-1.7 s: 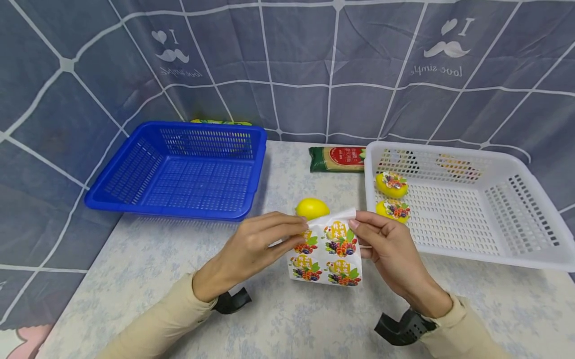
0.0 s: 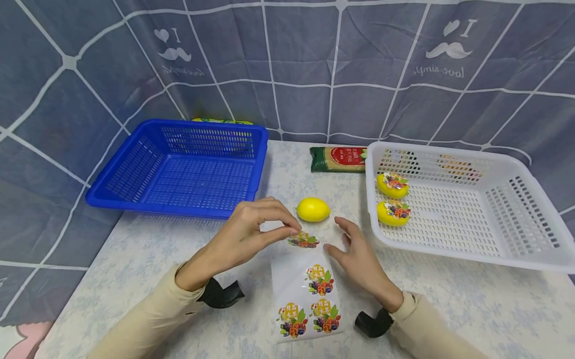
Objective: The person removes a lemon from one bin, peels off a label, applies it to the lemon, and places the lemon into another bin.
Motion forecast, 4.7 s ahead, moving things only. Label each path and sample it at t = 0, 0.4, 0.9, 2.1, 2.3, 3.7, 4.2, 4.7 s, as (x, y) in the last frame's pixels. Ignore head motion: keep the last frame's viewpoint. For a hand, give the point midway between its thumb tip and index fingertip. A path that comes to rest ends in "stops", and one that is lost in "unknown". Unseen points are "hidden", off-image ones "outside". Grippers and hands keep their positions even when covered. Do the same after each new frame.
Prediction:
yellow lemon: (314, 209) (314, 209) (313, 214) (317, 241) (317, 241) (329, 228) (317, 218) (382, 217)
colorful fruit label: (304, 240) (303, 240) (304, 238) (307, 246) (309, 245) (326, 227) (325, 218) (388, 215)
left hand: (296, 233) (296, 232) (298, 229) (303, 231) (304, 236) (325, 230) (324, 222) (385, 218)
right hand: (327, 231) (315, 207) (309, 213) (307, 242) (307, 241) (426, 195) unknown

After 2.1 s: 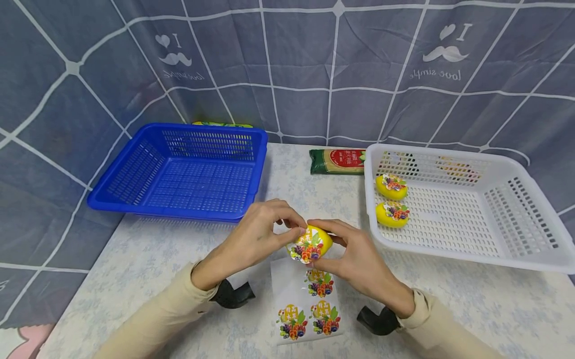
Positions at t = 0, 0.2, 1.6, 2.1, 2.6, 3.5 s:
yellow lemon: (315, 240) (315, 240) (326, 227) (315, 217) (379, 216) hidden
colorful fruit label: (306, 247) (308, 246) (325, 228) (324, 219) (387, 216) hidden
left hand: (302, 232) (304, 237) (324, 231) (324, 223) (383, 219) unknown
right hand: (306, 243) (306, 242) (424, 196) unknown

